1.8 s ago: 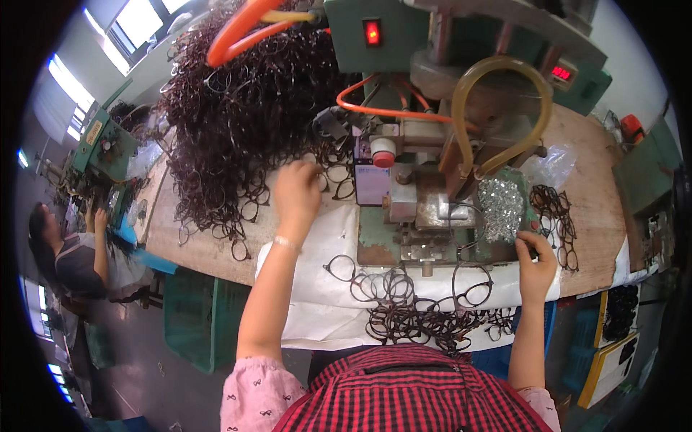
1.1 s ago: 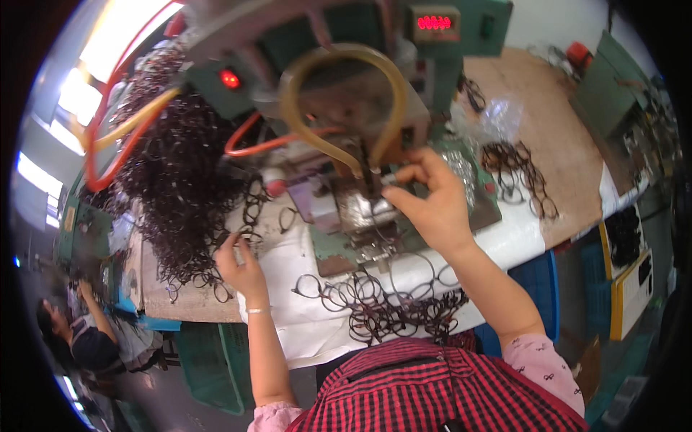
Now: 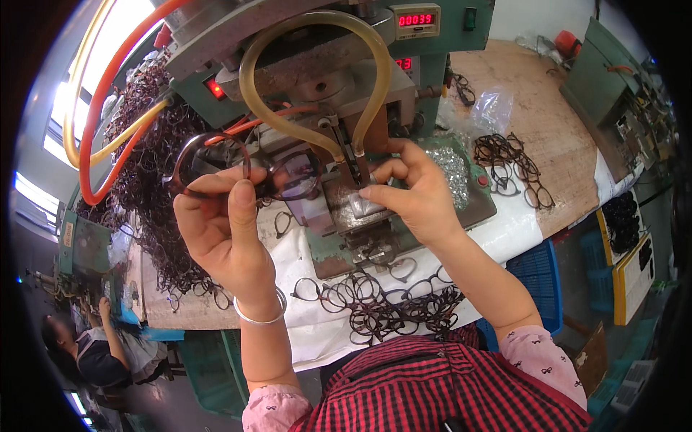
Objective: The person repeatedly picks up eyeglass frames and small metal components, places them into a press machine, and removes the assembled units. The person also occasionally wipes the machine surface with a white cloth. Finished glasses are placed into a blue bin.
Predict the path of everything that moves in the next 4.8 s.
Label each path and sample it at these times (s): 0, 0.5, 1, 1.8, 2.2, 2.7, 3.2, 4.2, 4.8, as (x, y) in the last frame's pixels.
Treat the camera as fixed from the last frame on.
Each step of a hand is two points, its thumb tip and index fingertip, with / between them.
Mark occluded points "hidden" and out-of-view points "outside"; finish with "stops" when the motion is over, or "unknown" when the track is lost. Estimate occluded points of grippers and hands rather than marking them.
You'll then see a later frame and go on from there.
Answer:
brown eyeglass frame: (240, 171) (239, 187) (379, 217) (385, 226) (381, 241) (313, 328) (296, 324) (283, 317) hidden
left hand: (241, 187)/(230, 182) (257, 201)/(249, 192) (385, 254)/(386, 259) (387, 256)/(388, 259) (383, 293)/(394, 281) (310, 344)/(305, 345) (284, 346)/(283, 334) (262, 338)/(255, 328) (251, 224)/(246, 216)
right hand: (365, 194)/(372, 147) (385, 213)/(390, 156) (449, 181)/(454, 177) (443, 187)/(447, 180) (445, 182)/(445, 176) (451, 181)/(452, 176) (451, 185)/(450, 178) (452, 187)/(450, 180) (466, 199)/(467, 193)

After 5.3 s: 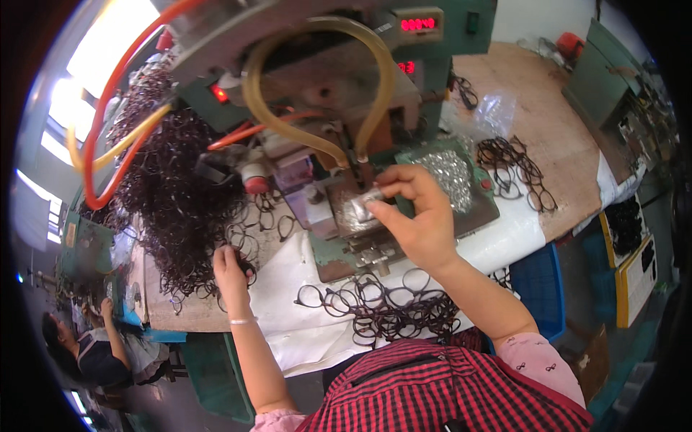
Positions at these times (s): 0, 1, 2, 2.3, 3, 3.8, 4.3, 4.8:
tangled bunch of brown eyeglass frames: (240, 254) (226, 148) hidden hidden hidden hidden hidden hidden
brown eyeglass frame: hidden hidden (216, 212) (234, 260) (391, 214) (383, 243) (383, 243) hidden
brown eyeglass frame: hidden hidden hidden hidden hidden (252, 237) (258, 235) (268, 221)
left hand: (230, 246)/(235, 248) (240, 194)/(225, 166) (214, 219)/(213, 213) (222, 259)/(222, 248) (390, 256)/(407, 250) (239, 225)/(236, 225) (252, 240)/(250, 242) (278, 225)/(260, 219)
right hand: (370, 203)/(381, 176) (371, 198)/(384, 169) (429, 226)/(436, 217) (478, 302)/(490, 306) (456, 176)/(461, 175) (466, 210)/(467, 203) (380, 194)/(385, 164) (383, 221)/(385, 173)

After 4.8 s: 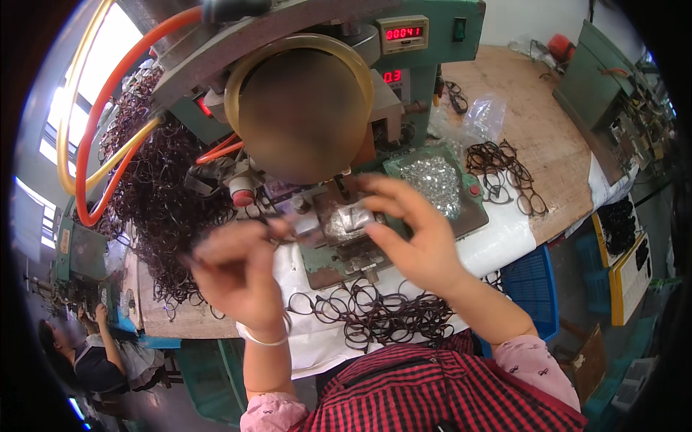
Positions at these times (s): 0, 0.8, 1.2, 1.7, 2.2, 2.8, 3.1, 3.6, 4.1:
brown eyeglass frame: (254, 232) (374, 240) (374, 240) (374, 240) hidden hidden hidden hidden hidden
brown eyeglass frame: hidden hidden hidden (242, 242) (219, 193) (374, 231) (380, 235) (376, 239) (376, 239)
left hand: (264, 236)/(246, 231) (353, 290)/(353, 282) (253, 212)/(242, 221) (237, 230)/(240, 231) (214, 216)/(205, 198) (374, 275)/(375, 273) (379, 290)/(378, 280) (243, 252)/(242, 248) (245, 240)/(253, 236)
right hand: (370, 229)/(371, 182) (449, 187)/(450, 182) (429, 193)/(426, 184) (396, 207)/(405, 191) (351, 212)/(363, 168) (443, 185)/(445, 181) (452, 185)/(451, 179) (449, 198)/(450, 190) (374, 194)/(377, 179)

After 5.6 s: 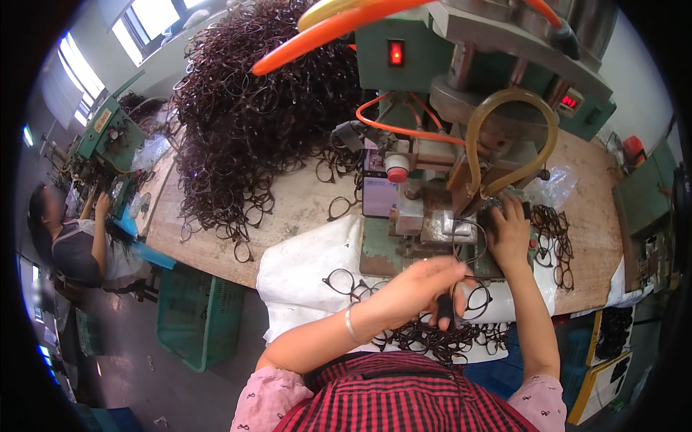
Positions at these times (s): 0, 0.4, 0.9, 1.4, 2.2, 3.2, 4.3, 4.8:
brown eyeglass frame: (346, 203) (349, 198) (317, 202) (355, 167) (460, 246) (456, 256) hidden hidden
brown eyeglass frame: hidden hidden hidden hidden hidden (313, 188) (457, 246) (456, 247)
left hand: (460, 265)/(469, 283) (350, 194)/(351, 189) (324, 208)/(314, 204) (374, 187)/(368, 176) (458, 279)/(454, 284) (310, 197)/(309, 190) (459, 285)/(460, 286) (455, 286)/(455, 285)
right hand: (494, 226)/(494, 217) (506, 223)/(506, 214) (490, 235)/(489, 223) (457, 219)/(472, 184) (506, 229)/(511, 227) (512, 258)/(514, 251) (500, 239)/(507, 234) (516, 225)/(517, 221)

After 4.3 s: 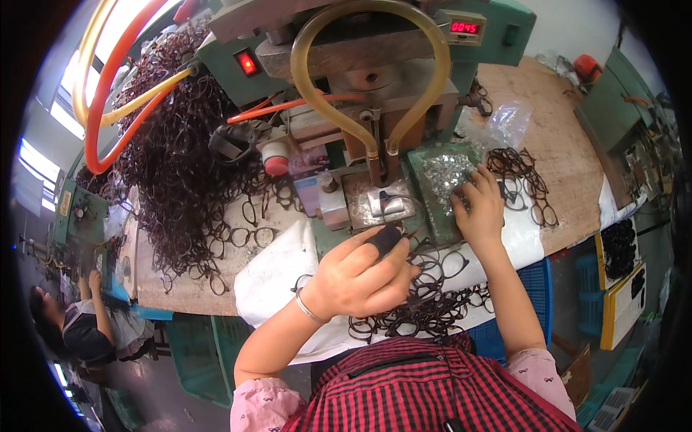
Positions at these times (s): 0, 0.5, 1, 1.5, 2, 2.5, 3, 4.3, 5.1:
brown eyeglass frame: (251, 238) (251, 238) (251, 238) (245, 243) (229, 234) (307, 226) (401, 222) (393, 232) hidden
brown eyeglass frame: hidden hidden hidden hidden hidden hidden hidden (253, 220) (344, 281)
left hand: (411, 263)/(405, 266) (407, 265)/(403, 265) (238, 230)/(233, 221) (231, 229)/(227, 236) (213, 227)/(216, 227) (321, 248)/(310, 252) (404, 265)/(405, 264) (253, 213)/(256, 213) (365, 279)/(363, 234)
right hand: (458, 198)/(463, 191) (469, 179)/(470, 174) (456, 189)/(455, 182) (435, 198)/(432, 185) (385, 194)/(396, 153) (416, 224)/(404, 176) (469, 181)/(472, 179) (397, 188)/(402, 159) (412, 284)/(404, 272)

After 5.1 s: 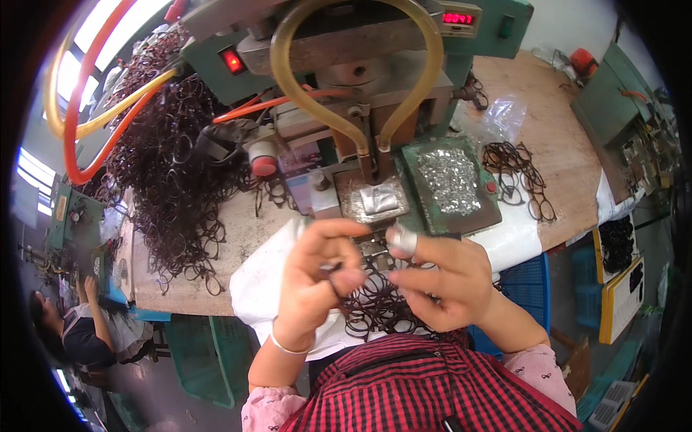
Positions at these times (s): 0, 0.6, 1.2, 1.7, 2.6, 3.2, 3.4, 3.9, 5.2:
brown eyeglass frame: (337, 283) (338, 327) (345, 339) (368, 341) (371, 353) (376, 296) (353, 337) (367, 299) (415, 217)
left hand: (359, 280)/(356, 233) (381, 317)/(386, 284) (384, 323)/(382, 304) (396, 337)/(383, 281) (365, 312)/(373, 306) (363, 281)/(373, 270) (366, 340)/(389, 298) (380, 284)/(382, 283) (263, 203)/(257, 192)
right hand: (407, 284)/(399, 272) (421, 326)/(413, 326) (416, 343)/(409, 341) (411, 334)/(407, 333) (417, 339)/(413, 337) (421, 370)/(409, 374) (425, 344)/(417, 347) (403, 321)/(397, 318) (461, 187)/(462, 182)

